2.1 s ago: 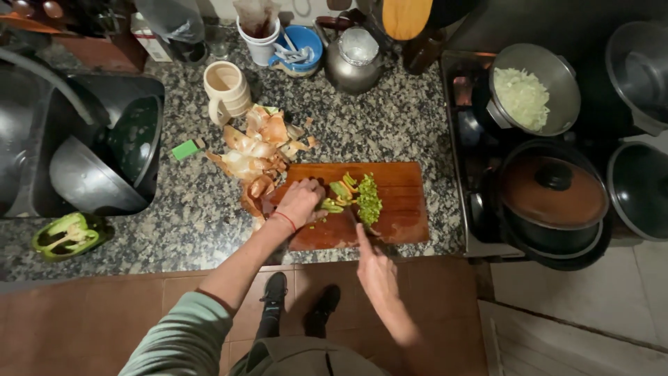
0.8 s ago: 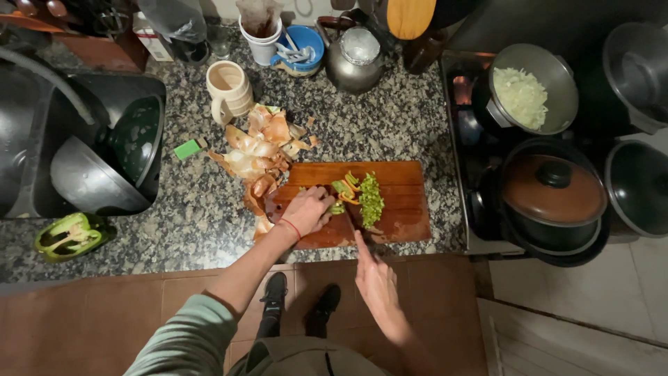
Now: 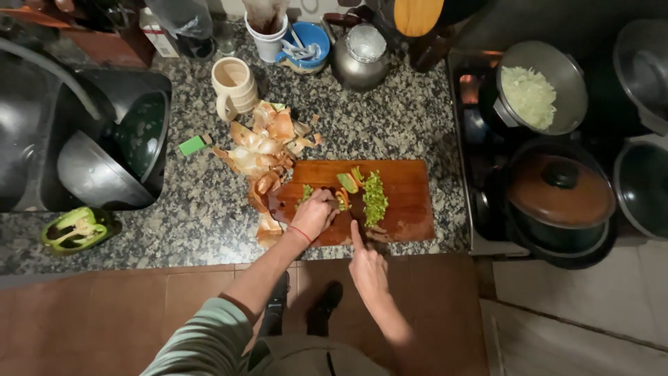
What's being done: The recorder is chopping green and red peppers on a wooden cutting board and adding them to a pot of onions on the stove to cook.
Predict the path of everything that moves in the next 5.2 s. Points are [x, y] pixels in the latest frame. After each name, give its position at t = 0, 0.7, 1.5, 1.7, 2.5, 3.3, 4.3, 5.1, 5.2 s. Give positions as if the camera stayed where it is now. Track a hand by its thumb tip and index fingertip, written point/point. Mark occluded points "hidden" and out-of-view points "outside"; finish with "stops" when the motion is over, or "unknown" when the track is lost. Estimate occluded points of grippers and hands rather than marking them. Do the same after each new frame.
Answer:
black-handled kitchen knife: [352, 216] [348, 206] [350, 222] [346, 214] [347, 219] [345, 223] [338, 219] [335, 214] [333, 211]
right hand: [362, 258]/[358, 222] [352, 241]/[352, 208] [362, 263]/[358, 227] [354, 256]/[351, 218] [355, 257]/[353, 223] [355, 262]/[351, 228] [349, 258]/[345, 223] [344, 250]/[341, 217] [343, 248]/[339, 214]

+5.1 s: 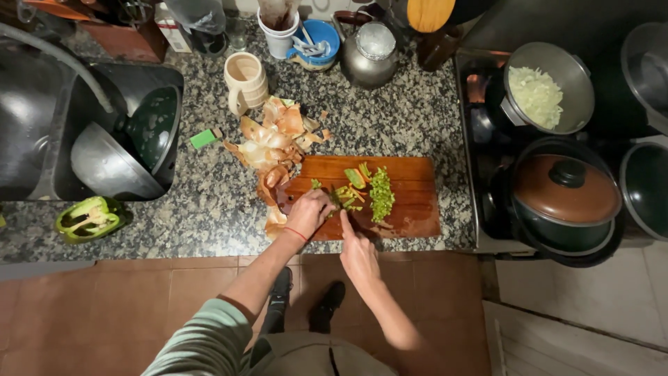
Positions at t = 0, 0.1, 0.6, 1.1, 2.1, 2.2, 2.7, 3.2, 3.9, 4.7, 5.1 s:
black-handled kitchen knife: [340, 207] [338, 204] [346, 215] [333, 206] [377, 214] [378, 212] [383, 222] [354, 227] [338, 226] [328, 226] [305, 216]
flat green pepper slice: [355, 179] [355, 179] [355, 179] [355, 179] [356, 177] [356, 177] [353, 180] [343, 187] [325, 207] [318, 205] hidden
left hand: [332, 207]/[328, 206] [332, 206]/[328, 205] [333, 209]/[328, 201] [325, 207]/[324, 204] [350, 191]/[352, 189] [352, 192]/[355, 188] [345, 182]/[348, 178] [342, 193]/[342, 188] [326, 223]/[326, 221] [323, 175]/[330, 169] [347, 189]/[376, 171]
right hand: [349, 243]/[346, 210] [347, 241]/[344, 207] [356, 251]/[353, 219] [342, 244]/[339, 209] [384, 253]/[386, 226] [384, 252]/[387, 225] [386, 259]/[388, 231] [363, 263]/[362, 238] [350, 263]/[349, 234] [337, 268]/[338, 237] [315, 259]/[312, 227]

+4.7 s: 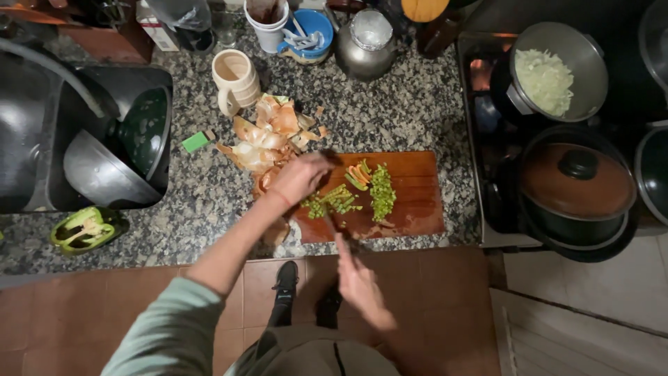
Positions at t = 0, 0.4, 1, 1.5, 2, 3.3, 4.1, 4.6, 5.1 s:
black-handled kitchen knife: [333, 226] [309, 216] [316, 206] [350, 213] [349, 212] [357, 208] [359, 205] [356, 213] [354, 208]
orange-red pepper pieces: [359, 174] [365, 180] [364, 176] [362, 169] [361, 167] [346, 195] stops
bunch of green pepper strips: [334, 201] [334, 201] [343, 194] [369, 198] [370, 196] hidden hidden hidden hidden
left hand: [326, 174]/[333, 167] [351, 187]/[380, 167] [351, 182]/[370, 171] [351, 175]/[364, 168] [350, 172]/[361, 167] [342, 206]/[339, 199] stops
right hand: [343, 267]/[343, 236] [321, 259]/[316, 226] [318, 251]/[319, 216] [349, 250]/[356, 221] [350, 255]/[357, 225] [362, 246]/[362, 216] [361, 240]/[362, 210] [362, 251]/[362, 220] [359, 246]/[359, 213]

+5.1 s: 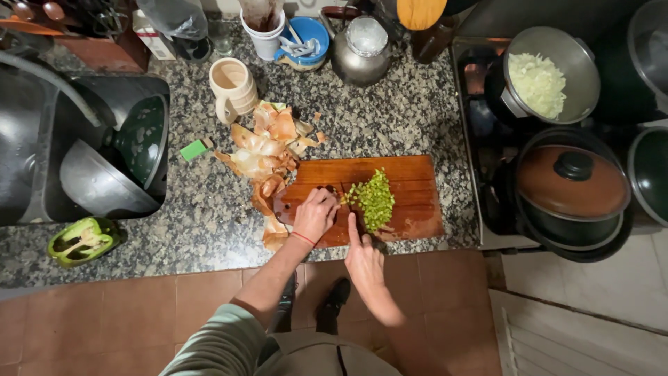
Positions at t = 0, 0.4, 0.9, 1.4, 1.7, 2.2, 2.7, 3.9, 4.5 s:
right hand: [356, 247]/[355, 214] [364, 262]/[363, 228] [350, 242]/[349, 205] [354, 244]/[352, 213] [351, 245]/[349, 214] [359, 262]/[356, 228] [348, 243]/[345, 209] [352, 253]/[347, 217] [348, 251]/[343, 216]

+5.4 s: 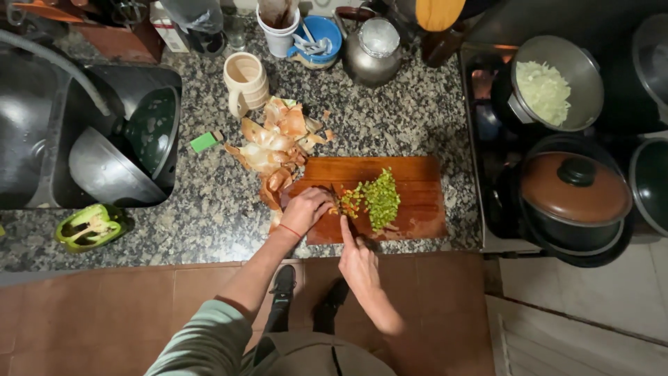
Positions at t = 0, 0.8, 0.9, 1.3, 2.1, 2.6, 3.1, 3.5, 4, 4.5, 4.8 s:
black-handled kitchen knife: [341, 211] [343, 212] [341, 210] [337, 203] [340, 211] [334, 204] [360, 220] [373, 230] [408, 222] [432, 202] [444, 228]
left hand: [330, 205]/[328, 200] [331, 210]/[326, 199] [328, 213]/[325, 203] [328, 212]/[326, 203] [328, 206]/[325, 204] [327, 206]/[327, 203] [327, 203]/[330, 198] [360, 244]/[368, 218] [330, 217]/[337, 207] [329, 246]/[314, 220] [330, 243]/[317, 217]
right hand: [349, 249]/[346, 216] [351, 251]/[349, 219] [349, 249]/[349, 216] [341, 238]/[341, 207] [347, 250]/[347, 218] [343, 241]/[341, 208] [365, 252]/[372, 225] [377, 244]/[382, 232] [420, 249]/[422, 244] [433, 222]/[439, 218] [441, 250]/[443, 250]

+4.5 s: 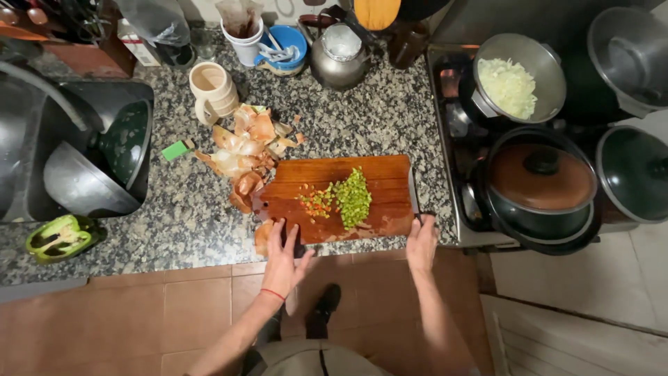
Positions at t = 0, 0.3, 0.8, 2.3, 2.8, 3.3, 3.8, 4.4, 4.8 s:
wooden cutting board: [336, 200] [347, 205] [351, 224] [512, 97] [520, 93] [517, 98] [522, 99] [522, 102] [530, 101]
black-handled kitchen knife: [414, 202] [427, 226] [425, 253] [569, 134] [560, 110] [573, 80] [557, 103] [552, 78] [536, 72]
pile of diced green pepper: [353, 198] [359, 209] [360, 227] [534, 96] [547, 83] [530, 79] [553, 69] [568, 52] [589, 41]
orange-red pepper pieces: [316, 203] [323, 205] [326, 213] [499, 64] [509, 61] [509, 62] [514, 60] [523, 65] [550, 55]
left hand: [311, 250]/[295, 224] [312, 246]/[298, 221] [325, 285]/[321, 288] [491, 87]/[495, 100] [502, 82]/[503, 97] [497, 80]/[496, 97] [497, 76]/[498, 100] [504, 85]/[499, 105] [510, 87]/[502, 103]
right hand: [416, 221]/[422, 217] [425, 248]/[428, 249] [410, 264]/[419, 276] [605, 152]/[598, 134] [592, 126]/[585, 109] [590, 101]/[587, 85] [586, 127]/[578, 105] [578, 106]/[571, 86] [556, 112]/[553, 83]

